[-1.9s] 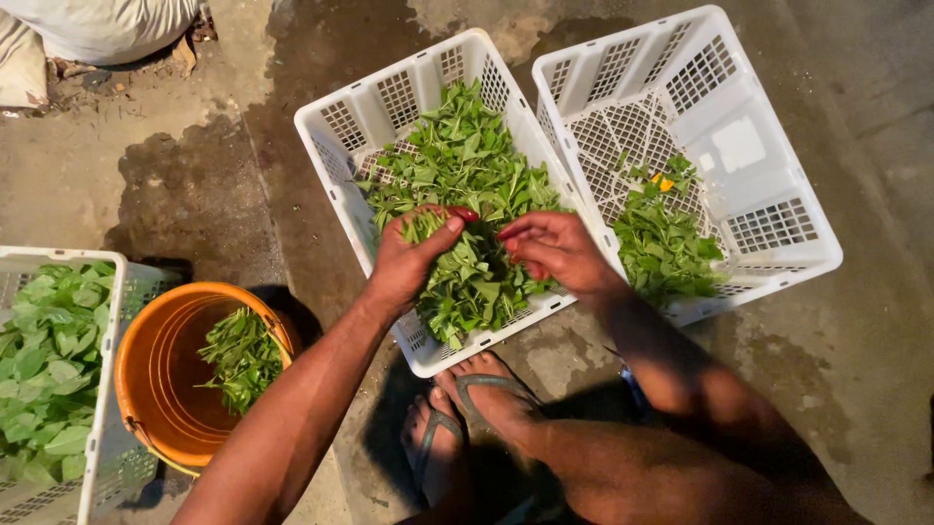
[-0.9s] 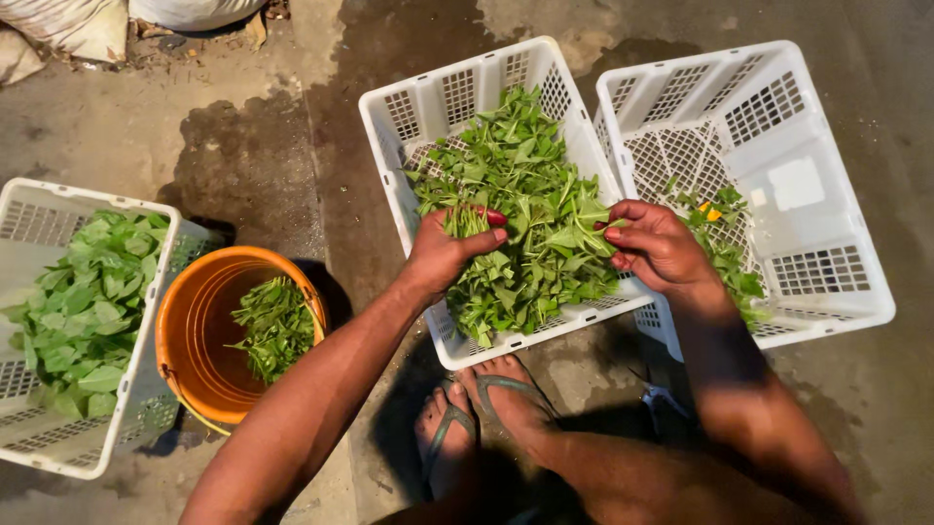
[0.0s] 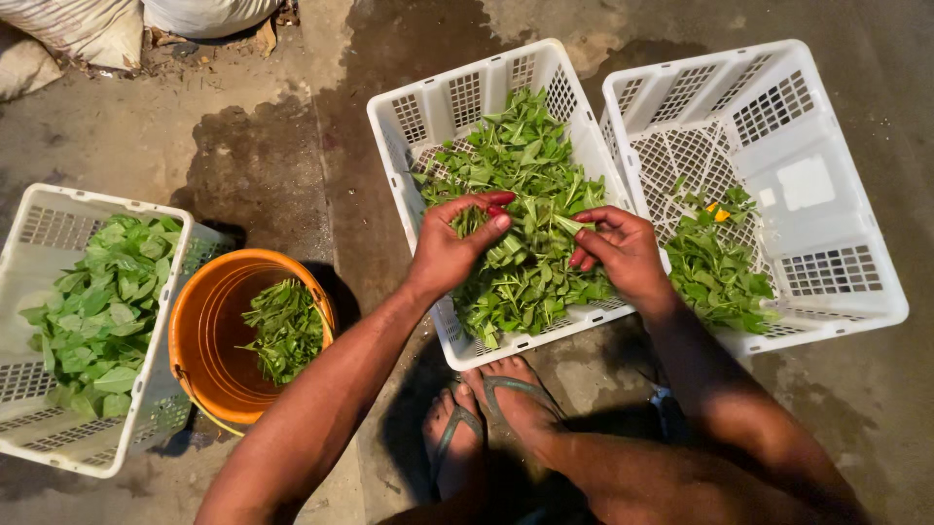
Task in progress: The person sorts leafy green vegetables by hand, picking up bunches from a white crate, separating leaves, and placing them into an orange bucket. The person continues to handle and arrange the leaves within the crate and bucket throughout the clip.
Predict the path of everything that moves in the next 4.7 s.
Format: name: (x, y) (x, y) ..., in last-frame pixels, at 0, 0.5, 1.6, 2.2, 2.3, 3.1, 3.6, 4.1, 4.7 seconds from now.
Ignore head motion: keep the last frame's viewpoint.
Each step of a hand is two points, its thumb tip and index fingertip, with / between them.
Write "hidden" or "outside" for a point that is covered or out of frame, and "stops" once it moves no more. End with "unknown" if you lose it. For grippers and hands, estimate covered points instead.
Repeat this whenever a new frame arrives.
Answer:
bunch of leafy green stems: (489, 241) (500, 243) (454, 234) (459, 237) (467, 243) (484, 220) (458, 222) (471, 217) (438, 218)
green leafy sprig: (566, 226) (541, 231) hidden hidden hidden hidden hidden hidden hidden
left hand: (505, 220)/(504, 212) (524, 229)/(524, 213) (480, 222)/(467, 212) (481, 229)/(469, 212) (493, 236)/(479, 221) (504, 208)/(498, 183) (479, 212)/(468, 196) (498, 209)/(495, 188) (466, 207)/(450, 187)
right hand: (577, 234)/(572, 221) (555, 242)/(548, 229) (647, 201)/(647, 195) (626, 219)/(632, 200) (619, 212)/(621, 204) (511, 182)/(509, 175) (525, 234)/(523, 224) (534, 190)/(538, 185) (550, 238)/(549, 219)

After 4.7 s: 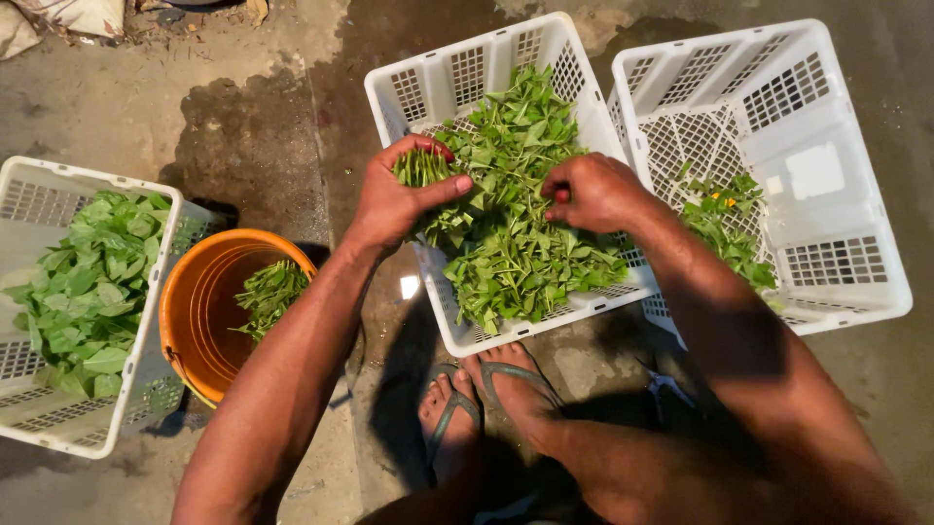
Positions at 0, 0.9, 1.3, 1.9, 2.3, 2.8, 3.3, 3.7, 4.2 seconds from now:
bunch of leafy green stems: (436, 195) (496, 201) (470, 194) (489, 204) (513, 202) (461, 194) (475, 187) (427, 189) (463, 183)
left hand: (465, 184)/(449, 162) (516, 194)/(524, 145) (494, 181)/(489, 156) (513, 197)/(515, 171) (541, 193)/(544, 174) (489, 176)/(476, 173) (497, 181)/(493, 142) (452, 178)/(445, 162) (475, 176)/(473, 154)
right hand: (552, 218)/(551, 198) (538, 173)/(545, 158) (581, 196)/(562, 183) (596, 183)/(593, 174) (560, 188)/(555, 186) (576, 205)/(575, 199) (499, 164)/(502, 144) (534, 186)/(533, 175) (526, 161)/(526, 149)

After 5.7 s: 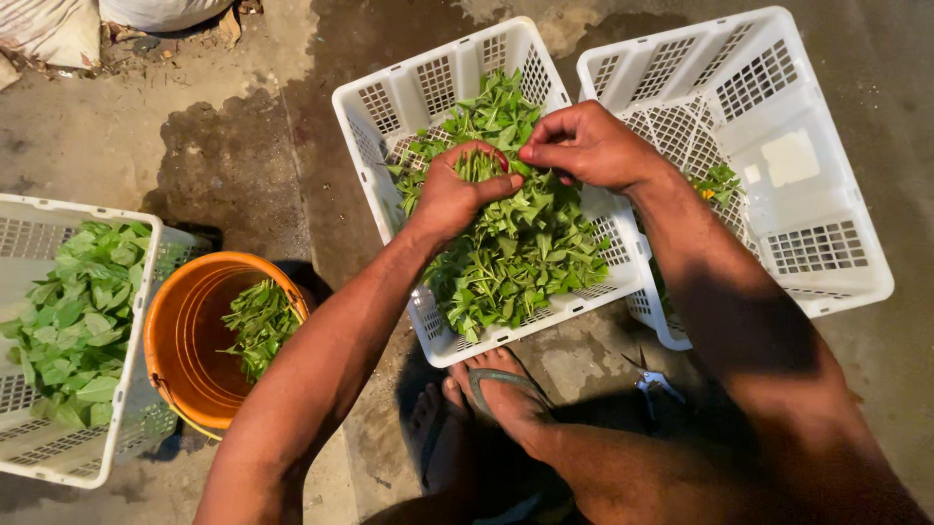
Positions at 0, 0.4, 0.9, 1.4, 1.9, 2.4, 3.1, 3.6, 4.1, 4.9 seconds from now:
bunch of leafy green stems: (490, 193) (482, 200) (445, 200) (410, 200) (414, 198) (452, 204) (412, 198) (451, 222) (431, 204) (409, 203)
left hand: (518, 183)/(504, 166) (505, 192)/(504, 162) (465, 175)/(462, 165) (410, 161)/(413, 152) (433, 178)/(429, 163) (479, 195)/(474, 180) (433, 178)/(424, 157) (476, 224)/(480, 177) (459, 196)/(451, 139) (428, 194)/(421, 166)
right hand: (529, 159)/(533, 163) (526, 186)/(518, 173) (519, 217)/(517, 207) (557, 221)/(547, 215) (561, 228)/(554, 218) (554, 197)/(555, 188) (527, 308)/(494, 308) (518, 198)/(519, 190) (511, 164)/(523, 158) (481, 271)/(482, 263)

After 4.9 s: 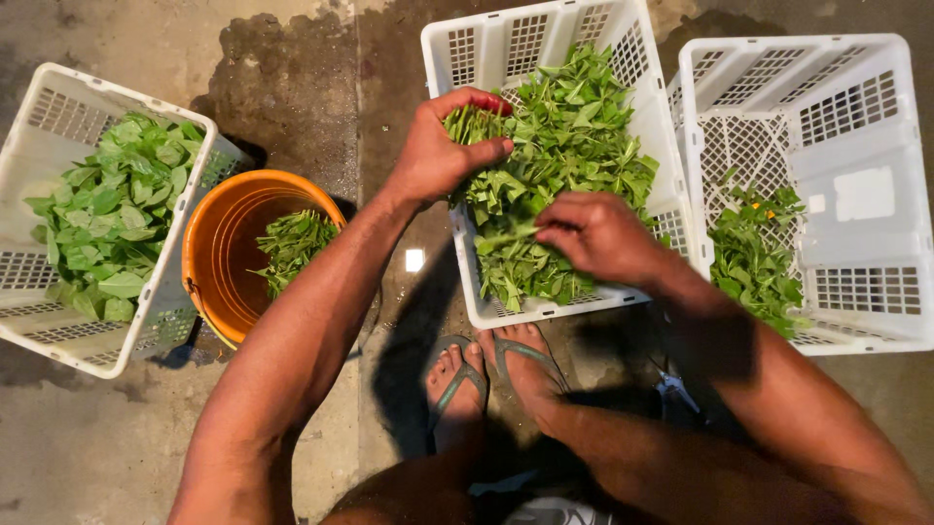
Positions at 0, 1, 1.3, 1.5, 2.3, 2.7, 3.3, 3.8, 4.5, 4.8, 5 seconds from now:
bunch of leafy green stems: (483, 152) (478, 173) (499, 184) (470, 160) (454, 156) (475, 166) (532, 185) (536, 201) (525, 213) (523, 210) (524, 199)
green leafy sprig: hidden hidden hidden hidden (588, 184) (638, 170) (643, 175) (623, 182) (633, 161) (628, 169) (608, 188)
left hand: (506, 146)/(505, 114) (502, 176)/(503, 148) (520, 193)/(533, 138) (491, 154)/(491, 107) (478, 149)/(477, 129) (499, 166)/(501, 143) (551, 187)/(579, 140) (563, 218)/(591, 171) (557, 219)/(561, 193) (553, 210)/(565, 192) (553, 197)/(556, 191)
right hand: (541, 237)/(543, 229) (521, 230)/(525, 222) (528, 166)/(534, 153) (526, 229)/(507, 216) (580, 179)/(578, 171) (628, 169)/(627, 164) (643, 165)/(630, 157) (618, 178)/(612, 174) (634, 155)/(634, 161) (629, 180)/(637, 170) (603, 202)/(606, 188)

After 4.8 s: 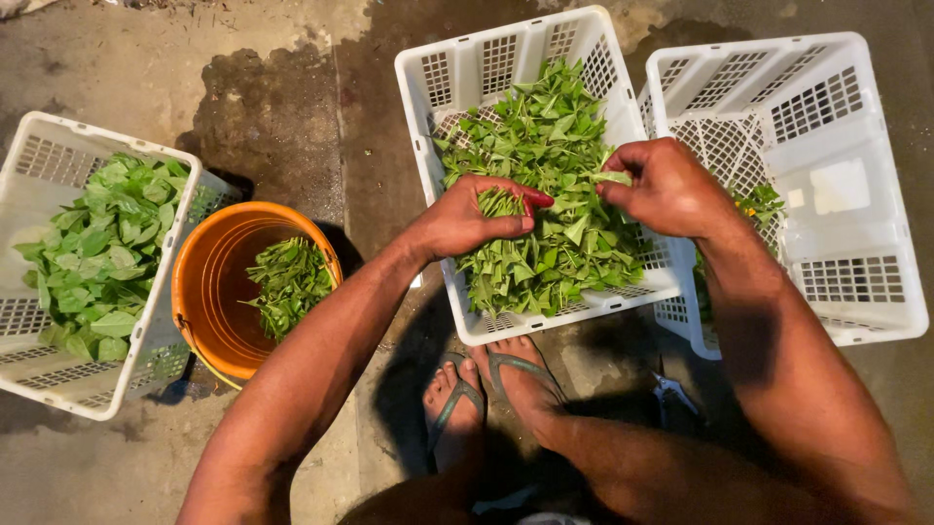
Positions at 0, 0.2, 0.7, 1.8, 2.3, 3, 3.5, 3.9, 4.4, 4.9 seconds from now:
bunch of leafy green stems: (501, 229) (501, 218) (505, 218) (452, 193) (493, 210) (454, 202) (493, 205) (449, 185) (481, 202) (481, 205)
green leafy sprig: (601, 184) (582, 203) (543, 188) hidden hidden hidden hidden hidden hidden hidden
left hand: (529, 227)/(540, 210) (528, 215)/(531, 209) (531, 224)/(525, 175) (477, 182)/(473, 164) (513, 206)/(520, 181) (477, 196)/(470, 178) (517, 195)/(523, 174) (473, 174)/(469, 166) (507, 205)/(505, 186) (506, 204)/(500, 174)
right hand: (603, 194)/(610, 184) (579, 217)/(581, 203) (533, 189)/(531, 181) (563, 243)/(560, 235) (533, 208)/(533, 201) (564, 194)/(567, 184) (530, 206)/(530, 198) (549, 243)/(553, 236) (597, 207)/(603, 200) (540, 211)/(547, 202)

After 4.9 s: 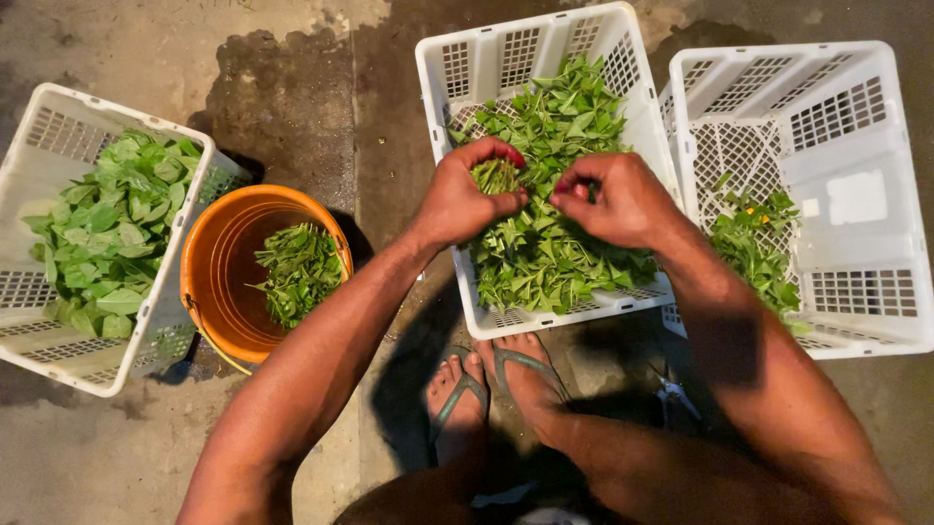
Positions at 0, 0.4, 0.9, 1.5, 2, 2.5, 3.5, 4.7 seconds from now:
bunch of leafy green stems: (498, 200) (481, 192) (478, 189) (495, 204) (490, 200) (492, 203) (508, 218) (485, 213)
left hand: (523, 199)/(519, 169) (506, 189)/(502, 164) (501, 187)/(495, 163) (520, 205)/(517, 187) (511, 193)/(506, 180) (517, 204)/(516, 181) (528, 220)/(542, 187) (507, 207)/(507, 189)
right hand: (557, 209)/(564, 199) (565, 230)/(577, 219) (617, 189)/(626, 182) (566, 217)/(568, 211) (608, 236)/(611, 227) (643, 210)/(638, 208) (556, 251)/(551, 242) (633, 187)/(634, 179)

